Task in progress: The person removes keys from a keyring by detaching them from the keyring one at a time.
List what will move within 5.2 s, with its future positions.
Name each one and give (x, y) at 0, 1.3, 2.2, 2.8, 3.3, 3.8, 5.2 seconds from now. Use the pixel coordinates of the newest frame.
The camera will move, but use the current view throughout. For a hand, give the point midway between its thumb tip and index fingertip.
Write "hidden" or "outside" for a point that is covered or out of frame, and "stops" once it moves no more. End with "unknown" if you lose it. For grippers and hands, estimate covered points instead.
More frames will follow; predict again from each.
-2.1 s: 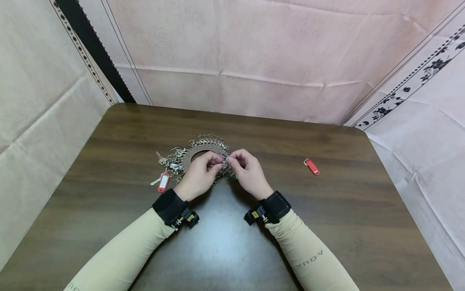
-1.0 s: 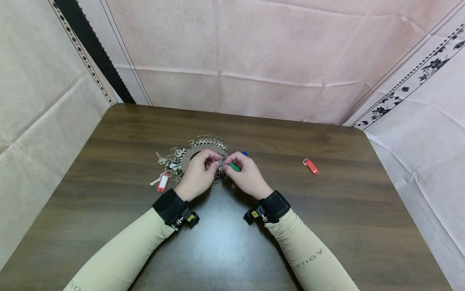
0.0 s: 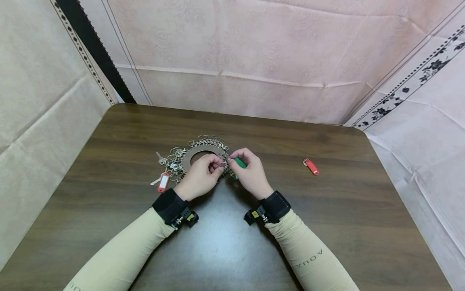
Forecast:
left hand: (221, 167) (218, 164) (217, 163) (217, 162) (221, 165) (217, 161) (210, 165)
right hand: (228, 159) (224, 163) (226, 160) (225, 162) (226, 161) (226, 161) (270, 166)

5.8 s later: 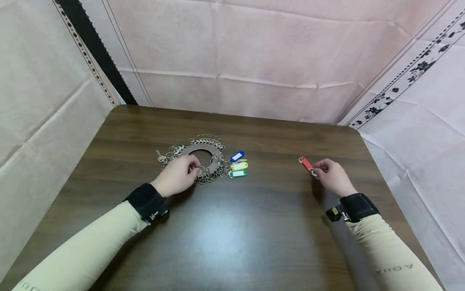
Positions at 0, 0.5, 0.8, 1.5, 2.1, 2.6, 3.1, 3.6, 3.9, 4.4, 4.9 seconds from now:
green key tag: (316, 174) (325, 173) (324, 175) (326, 178) stops
left hand: (197, 169) (197, 171) (198, 171) (220, 172) (219, 174) (218, 173) (222, 172) (221, 168) (219, 168) (219, 165) (216, 164)
right hand: (313, 169) (324, 168) (323, 164) (239, 171) (229, 174) (233, 174) (232, 170) (229, 166) (230, 167) (226, 166) (224, 164)

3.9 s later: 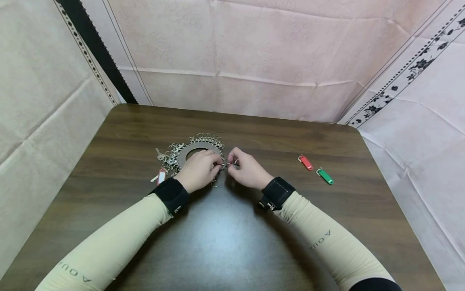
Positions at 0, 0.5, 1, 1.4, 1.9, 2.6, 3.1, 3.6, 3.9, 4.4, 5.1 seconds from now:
right hand: (229, 165) (225, 165) (223, 162) (223, 164) (222, 165) (224, 166) (223, 166) stops

